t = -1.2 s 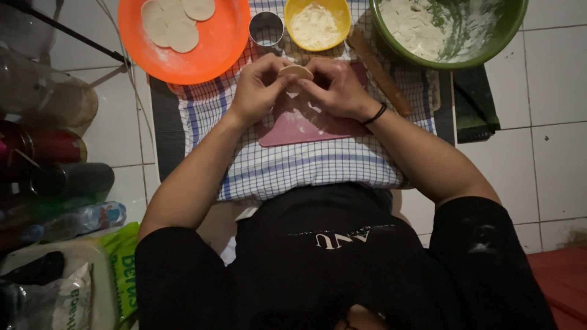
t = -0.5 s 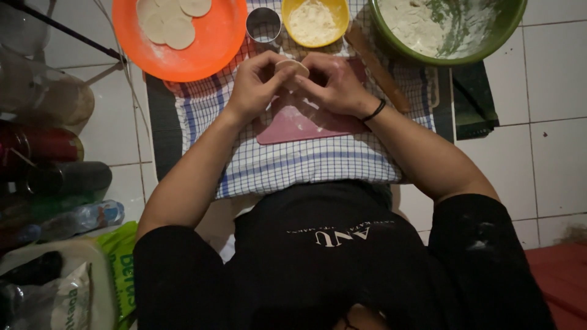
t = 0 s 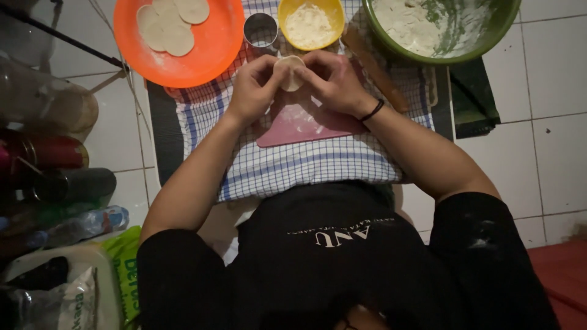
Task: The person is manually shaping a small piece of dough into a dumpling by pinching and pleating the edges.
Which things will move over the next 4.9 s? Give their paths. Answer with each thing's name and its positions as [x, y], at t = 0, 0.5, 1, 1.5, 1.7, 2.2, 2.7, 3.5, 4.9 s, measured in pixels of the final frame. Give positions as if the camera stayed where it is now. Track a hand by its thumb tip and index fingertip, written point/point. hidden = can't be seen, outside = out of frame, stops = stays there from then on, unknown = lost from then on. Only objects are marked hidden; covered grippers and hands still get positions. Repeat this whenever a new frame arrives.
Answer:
left hand: [284, 70]/[289, 71] [289, 74]/[287, 77] [289, 73]/[287, 81] [289, 79]/[286, 86] [292, 75]/[286, 88] [292, 75]/[285, 86] [292, 77]/[289, 87] stops

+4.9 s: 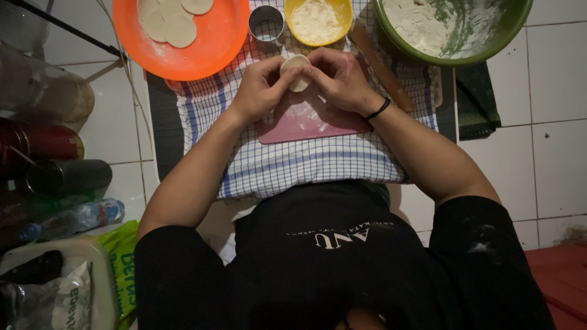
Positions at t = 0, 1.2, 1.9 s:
left hand: [297, 73]/[294, 82] [296, 72]/[293, 82] [292, 69]/[294, 61]

